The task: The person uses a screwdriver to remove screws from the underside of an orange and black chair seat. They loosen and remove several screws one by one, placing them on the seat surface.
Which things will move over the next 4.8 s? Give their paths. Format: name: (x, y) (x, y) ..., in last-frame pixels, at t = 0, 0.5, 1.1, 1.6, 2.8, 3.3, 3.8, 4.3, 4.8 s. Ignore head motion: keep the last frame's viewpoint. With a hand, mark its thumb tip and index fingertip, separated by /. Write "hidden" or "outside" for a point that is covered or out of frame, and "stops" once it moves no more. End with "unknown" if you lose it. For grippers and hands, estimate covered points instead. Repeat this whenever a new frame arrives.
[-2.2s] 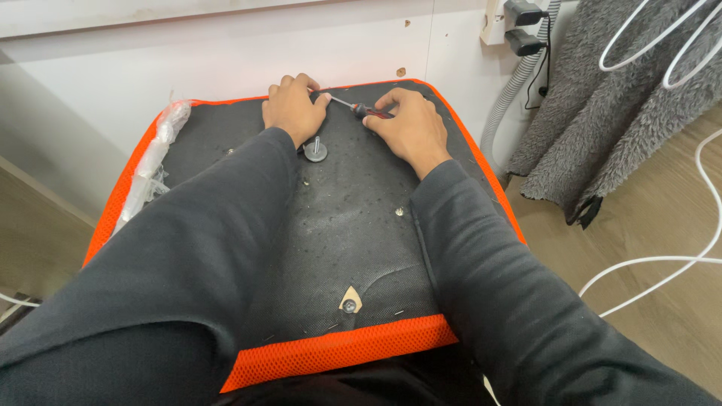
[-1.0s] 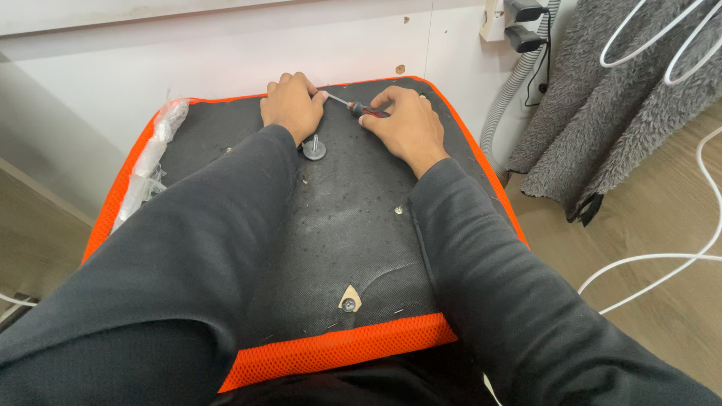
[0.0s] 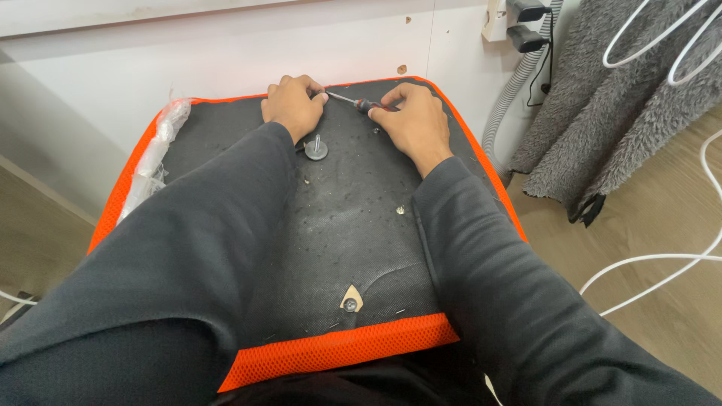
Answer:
right hand: (373, 114)/(388, 106) (373, 112)/(389, 107) (373, 114)/(389, 107) (373, 114)/(388, 108) (370, 124)/(384, 108) stops

